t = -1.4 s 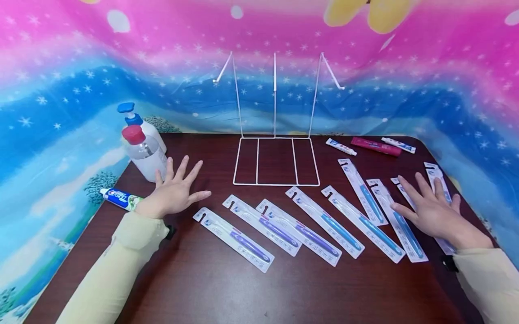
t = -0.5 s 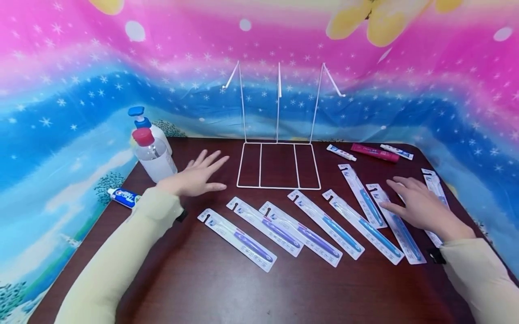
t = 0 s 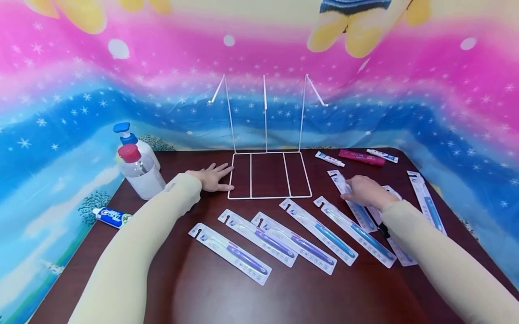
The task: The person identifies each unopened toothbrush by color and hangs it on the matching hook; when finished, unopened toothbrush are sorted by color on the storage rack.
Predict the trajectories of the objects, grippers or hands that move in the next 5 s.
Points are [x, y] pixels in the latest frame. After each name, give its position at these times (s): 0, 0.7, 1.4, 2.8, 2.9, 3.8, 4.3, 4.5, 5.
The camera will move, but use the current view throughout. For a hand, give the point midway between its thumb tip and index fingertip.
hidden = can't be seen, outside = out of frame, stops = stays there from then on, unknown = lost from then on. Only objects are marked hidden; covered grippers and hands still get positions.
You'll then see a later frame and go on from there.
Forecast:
packaged blue toothbrush: [352, 200] [350, 199] [354, 195] [323, 137] [320, 135] [304, 109] [299, 104] stops
right hand: [340, 190] [340, 191] [340, 187] [315, 133] [312, 131] [298, 106] [305, 109] [319, 116] [379, 171]

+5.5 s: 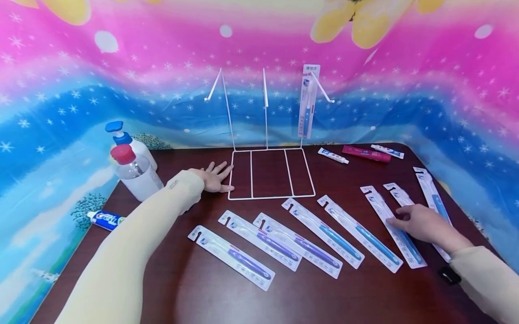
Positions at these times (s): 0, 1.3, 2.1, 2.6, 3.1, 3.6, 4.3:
packaged blue toothbrush: [393, 226] [366, 161] [334, 141] [318, 119] [312, 109] stops
right hand: [386, 217] [355, 163] [323, 143] [310, 123] [305, 115] [305, 117] [352, 126]

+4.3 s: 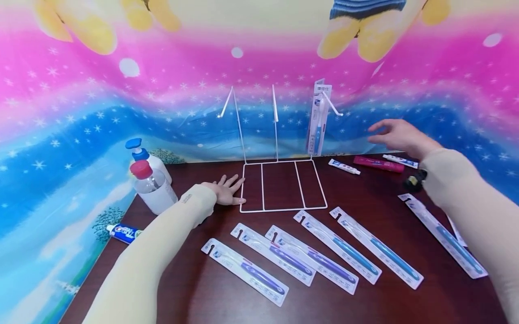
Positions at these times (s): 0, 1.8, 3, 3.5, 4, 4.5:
packaged blue toothbrush: [443, 235] [436, 232] [361, 162] [344, 151] [335, 146] [324, 132]
right hand: [361, 135] [416, 224] [351, 156] [333, 147] [324, 141] [315, 129]

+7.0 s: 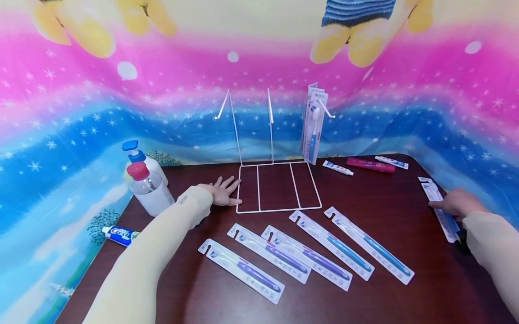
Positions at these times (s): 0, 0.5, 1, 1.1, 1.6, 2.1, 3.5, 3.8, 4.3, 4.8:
packaged blue toothbrush: hidden hidden hidden [427, 197] [390, 172] [356, 154] [324, 142] [320, 136] stops

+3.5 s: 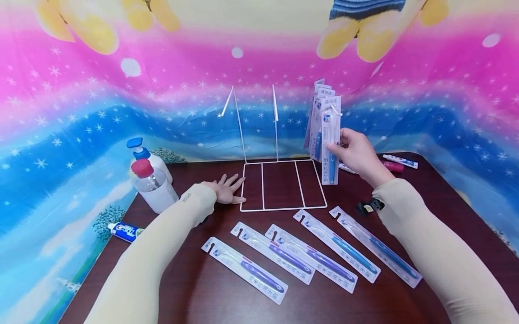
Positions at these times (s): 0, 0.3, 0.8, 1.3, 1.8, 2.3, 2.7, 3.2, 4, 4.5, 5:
packaged blue toothbrush: [330, 140] [327, 134] stops
packaged blue toothbrush: [375, 247] [375, 247] [375, 247] [375, 247] [375, 247] [378, 245] [378, 245] [378, 242] [364, 167] [348, 150] [341, 149]
right hand: [322, 138] [319, 133] [317, 135] [327, 146] [346, 207] [361, 234] [363, 235] [368, 238] [358, 170] [340, 152] [333, 151]

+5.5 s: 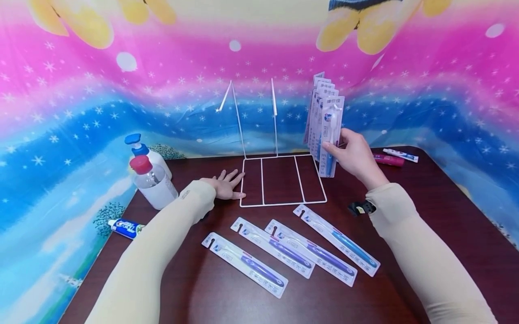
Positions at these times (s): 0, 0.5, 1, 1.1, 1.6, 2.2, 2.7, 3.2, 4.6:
packaged blue toothbrush: [337, 239] [337, 239] [337, 239] [337, 239] [337, 239] [346, 233] [346, 185] [344, 147] [330, 140]
right hand: [321, 137] [319, 140] [334, 147] [338, 151] [332, 214] [336, 229] [340, 191] [334, 153] [320, 152]

